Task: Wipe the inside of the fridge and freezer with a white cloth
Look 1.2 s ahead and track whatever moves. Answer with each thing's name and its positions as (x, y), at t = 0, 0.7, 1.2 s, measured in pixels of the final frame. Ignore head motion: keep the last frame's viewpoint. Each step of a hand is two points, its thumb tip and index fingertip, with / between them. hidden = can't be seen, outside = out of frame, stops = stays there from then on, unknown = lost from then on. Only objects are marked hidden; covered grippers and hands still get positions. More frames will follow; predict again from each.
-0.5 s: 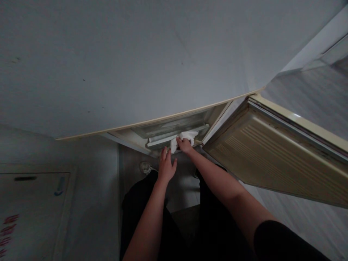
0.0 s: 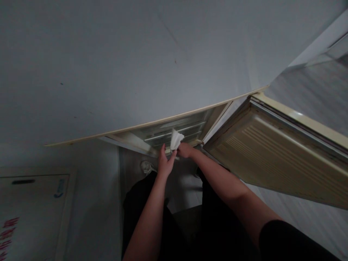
white cloth: (176, 140) (171, 147) (166, 153)
left hand: (174, 151)/(167, 145) (170, 150)/(167, 151) (180, 157)/(180, 153)
right hand: (174, 151)/(174, 149) (175, 153)/(177, 150) (169, 153)/(165, 151)

